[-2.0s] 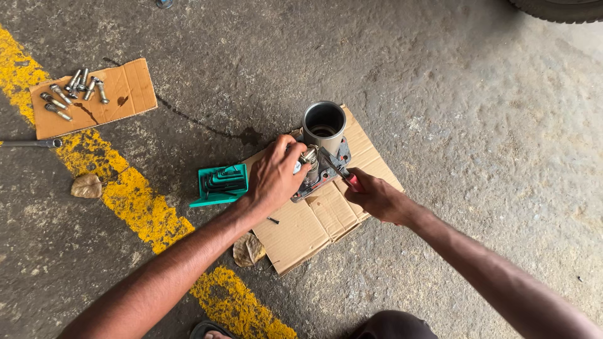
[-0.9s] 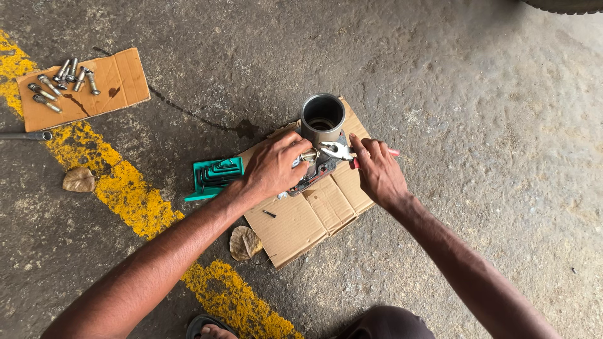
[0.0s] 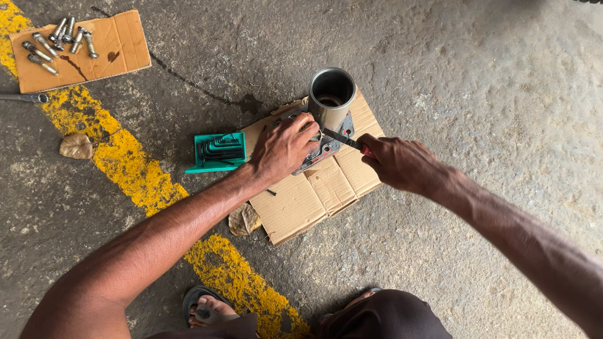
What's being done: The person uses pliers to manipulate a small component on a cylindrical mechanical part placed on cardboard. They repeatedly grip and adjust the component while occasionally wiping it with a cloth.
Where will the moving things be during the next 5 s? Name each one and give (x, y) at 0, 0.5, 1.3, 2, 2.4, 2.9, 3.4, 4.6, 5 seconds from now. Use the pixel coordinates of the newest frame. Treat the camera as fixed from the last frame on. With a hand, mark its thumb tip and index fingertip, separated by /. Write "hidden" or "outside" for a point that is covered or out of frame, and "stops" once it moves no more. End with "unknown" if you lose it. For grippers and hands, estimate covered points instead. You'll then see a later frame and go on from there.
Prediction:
red-handled pliers: (366, 150) (376, 152) (367, 128) (366, 138) (374, 142) (364, 145) (370, 148) (361, 163) (358, 154)
pale blue-grey cloth: hidden hidden (286, 168) (289, 165) (289, 162) (294, 159) (293, 155) (301, 152) (300, 153)
left hand: (316, 145)/(315, 130) (317, 148)/(316, 131) (315, 143)/(314, 124) (314, 142)/(314, 124) (316, 139)/(316, 119) (315, 139)/(314, 120) (316, 138)/(316, 120) (317, 128)/(321, 117) (318, 128)/(321, 117)
right hand: (365, 159)/(365, 153) (365, 155)/(359, 159) (365, 131)/(356, 110) (357, 143)/(354, 131) (364, 155)/(367, 152) (352, 154)/(354, 152) (352, 157)/(361, 163) (354, 171)/(355, 169) (357, 163)/(352, 145)

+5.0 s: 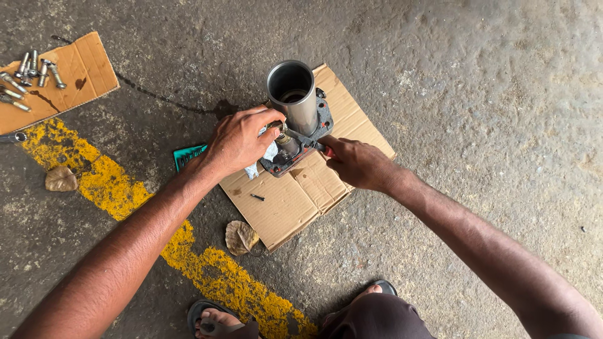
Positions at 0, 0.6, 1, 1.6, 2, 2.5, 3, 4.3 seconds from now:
red-handled pliers: (329, 152) (335, 148) (337, 135) (337, 132) (341, 120) (353, 115) (362, 124) (329, 189)
pale blue-grey cloth: (263, 159) (262, 158) (263, 160) (265, 159) (265, 159) (277, 165) hidden (294, 166)
left hand: (278, 130)/(281, 118) (276, 132)/(279, 119) (278, 131)/(280, 118) (277, 131)/(280, 118) (277, 131)/(276, 118) (286, 145)/(282, 129) (287, 149)/(288, 125) (295, 150)/(290, 124)
right hand: (328, 161)/(322, 142) (333, 158)/(324, 142) (338, 146)/(325, 133) (339, 138)/(337, 137) (336, 122)/(335, 112) (343, 118)/(346, 101) (351, 126)/(355, 106) (313, 185)/(310, 184)

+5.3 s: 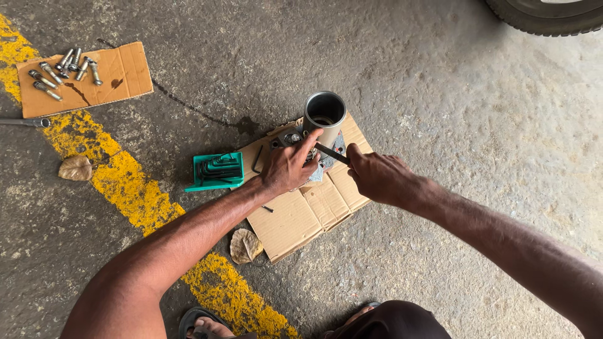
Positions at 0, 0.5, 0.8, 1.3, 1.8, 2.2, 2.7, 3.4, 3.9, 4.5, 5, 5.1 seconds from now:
red-handled pliers: (354, 164) (353, 162) (355, 157) (354, 154) (355, 150) (362, 149) (363, 159) (365, 158) (366, 154) (368, 145) (361, 191) (357, 192)
left hand: (316, 159)/(318, 127) (315, 161)/(320, 126) (314, 161)/(318, 122) (317, 159)/(317, 117) (317, 159)/(317, 115) stops
right hand: (351, 172)/(357, 166) (351, 170)/(355, 165) (352, 162)/(350, 154) (353, 162)/(341, 143) (354, 155)/(341, 139) (356, 150)/(344, 138) (363, 164)/(354, 151) (361, 157)/(355, 148) (363, 155)/(351, 137) (355, 145)/(350, 135) (350, 181)/(344, 182) (347, 183)/(341, 185)

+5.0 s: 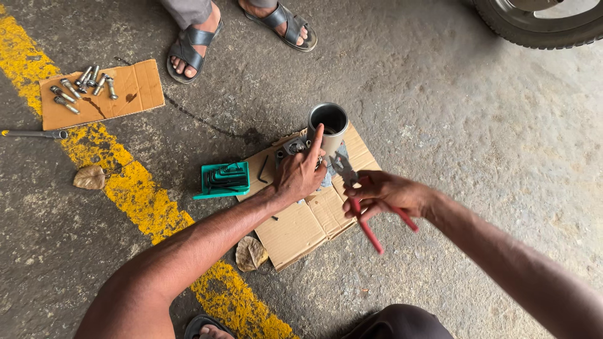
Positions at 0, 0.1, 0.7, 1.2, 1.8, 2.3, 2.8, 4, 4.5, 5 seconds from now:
red-handled pliers: (364, 198) (360, 199) (350, 197) (350, 193) (353, 199) (368, 203) (369, 163) (368, 151) stops
pale blue-grey cloth: (326, 178) (326, 179) (322, 184) (323, 184) (318, 184) (319, 184) (317, 187) (311, 187) stops
left hand: (323, 165)/(315, 122) (324, 166)/(316, 123) (318, 174)/(321, 122) (323, 171)/(320, 123) (327, 171)/(328, 151) (326, 169)/(328, 151) (324, 169)/(325, 146) (322, 170)/(329, 142) stops
right hand: (352, 188)/(347, 189) (350, 190)/(345, 193) (340, 182)/(334, 191) (339, 180)/(337, 188) (351, 184)/(345, 193) (361, 193)/(352, 195) (366, 167)/(355, 150) (360, 157)/(356, 141) (359, 156)/(355, 143) (361, 158)/(365, 153)

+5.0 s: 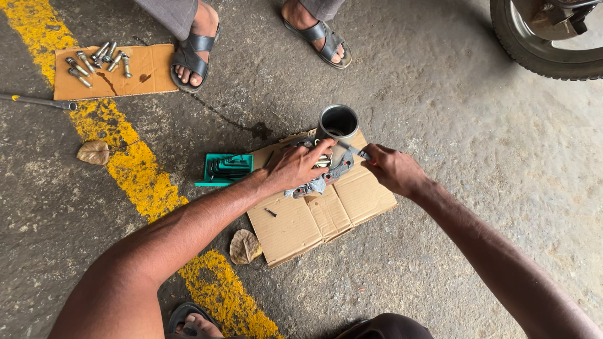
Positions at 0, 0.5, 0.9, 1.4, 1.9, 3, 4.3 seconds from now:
red-handled pliers: (369, 159) (371, 165) (370, 198) (349, 193) (348, 192) (374, 195) (350, 215)
left hand: (326, 171)/(334, 142) (325, 172)/(334, 142) (327, 171)/(331, 144) (327, 170)/(333, 136) (328, 168)/(336, 135) (327, 169)/(330, 154) (328, 171)/(333, 147)
right hand: (363, 163)/(368, 159) (362, 169)/(361, 157) (360, 186)/(352, 191) (345, 174)/(330, 182) (348, 175)/(331, 184) (367, 180)/(355, 182) (339, 207)/(338, 205)

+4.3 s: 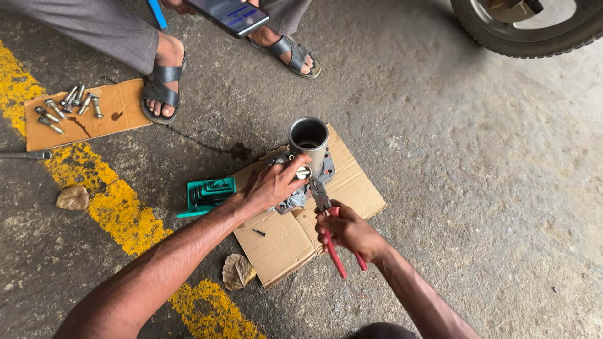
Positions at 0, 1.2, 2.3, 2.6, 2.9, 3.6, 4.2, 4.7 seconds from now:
red-handled pliers: (332, 224) (328, 224) (365, 247) (353, 219) (326, 214) (325, 198) (333, 202) (326, 209)
metal cylinder assembly with flanged base: (305, 163) (306, 162) (293, 156) (304, 159) (301, 155) (301, 156) stops
pale blue-grey cloth: (294, 200) (291, 198) (274, 177) (288, 189) (288, 190) (286, 190) (287, 180) (280, 185)
left hand: (305, 183)/(306, 159) (304, 182)/(305, 164) (284, 156)/(281, 134) (299, 168)/(294, 150) (296, 166)/(291, 150) (295, 166)/(292, 146) (298, 176)/(298, 145) (303, 175)/(290, 158)
right hand: (320, 218)/(320, 216) (319, 212)/(317, 217) (355, 242)/(358, 241) (343, 221)/(338, 205) (322, 228)/(314, 212) (323, 214)/(324, 207) (326, 219)/(323, 212) (319, 222)/(317, 219)

